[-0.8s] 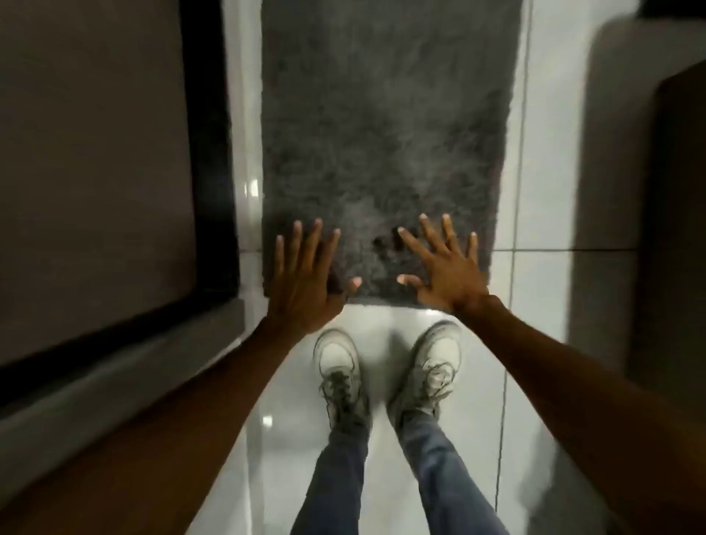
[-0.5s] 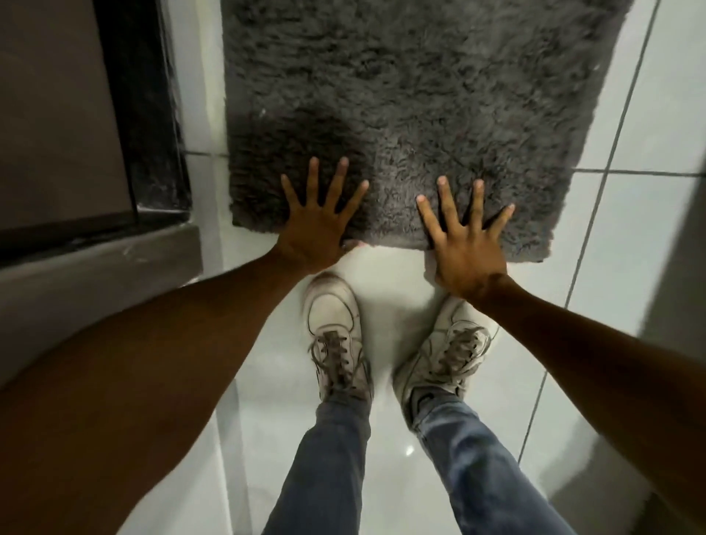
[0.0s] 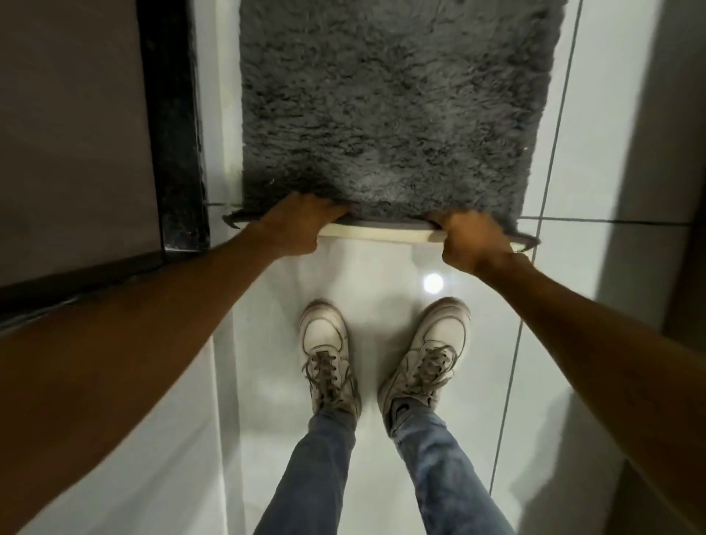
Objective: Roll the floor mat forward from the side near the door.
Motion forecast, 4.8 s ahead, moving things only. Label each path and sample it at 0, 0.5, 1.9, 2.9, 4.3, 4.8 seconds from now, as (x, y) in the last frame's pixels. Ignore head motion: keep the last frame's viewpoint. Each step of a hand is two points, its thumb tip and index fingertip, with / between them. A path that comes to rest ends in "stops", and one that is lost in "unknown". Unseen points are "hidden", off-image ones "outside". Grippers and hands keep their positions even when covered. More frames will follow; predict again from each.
gray shaggy floor mat with cream backing: (392, 121) (385, 160) (399, 140) (404, 130) (419, 158) (420, 149)
left hand: (310, 235)/(347, 206) (327, 238)/(331, 207) (346, 230)/(359, 201) (365, 208)/(373, 162) (382, 264)/(386, 212) (394, 238)/(383, 167)
right hand: (454, 247)/(430, 221) (451, 244)/(442, 216) (439, 240)/(428, 207) (417, 211)/(421, 167) (425, 261)/(424, 218) (419, 238)/(431, 174)

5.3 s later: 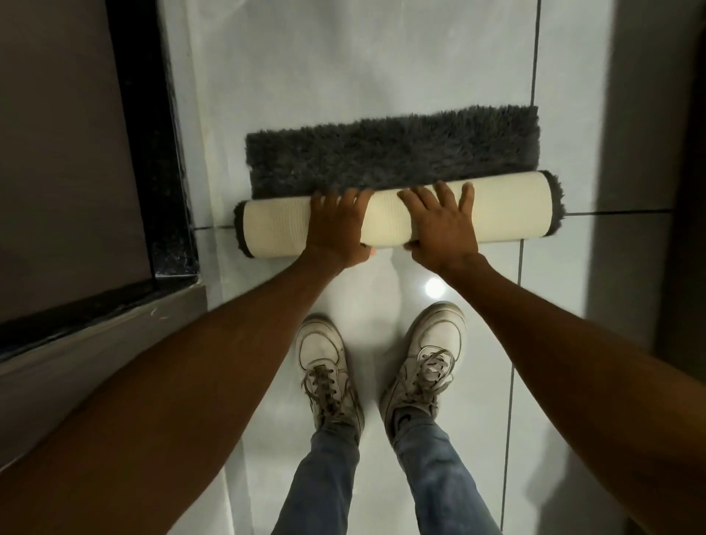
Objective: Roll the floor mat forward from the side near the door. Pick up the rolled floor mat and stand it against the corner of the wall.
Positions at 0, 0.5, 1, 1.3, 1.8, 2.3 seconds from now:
gray shaggy floor mat with cream backing: (395, 190) (407, 231) (415, 213) (424, 111) hidden hidden
left hand: (373, 251)/(366, 192) (382, 264)/(381, 201) (375, 247)/(379, 197) (343, 221)/(342, 137) unknown
right hand: (407, 246)/(406, 193) (421, 259)/(421, 237) (433, 195)/(419, 211) (384, 132)/(434, 108) unknown

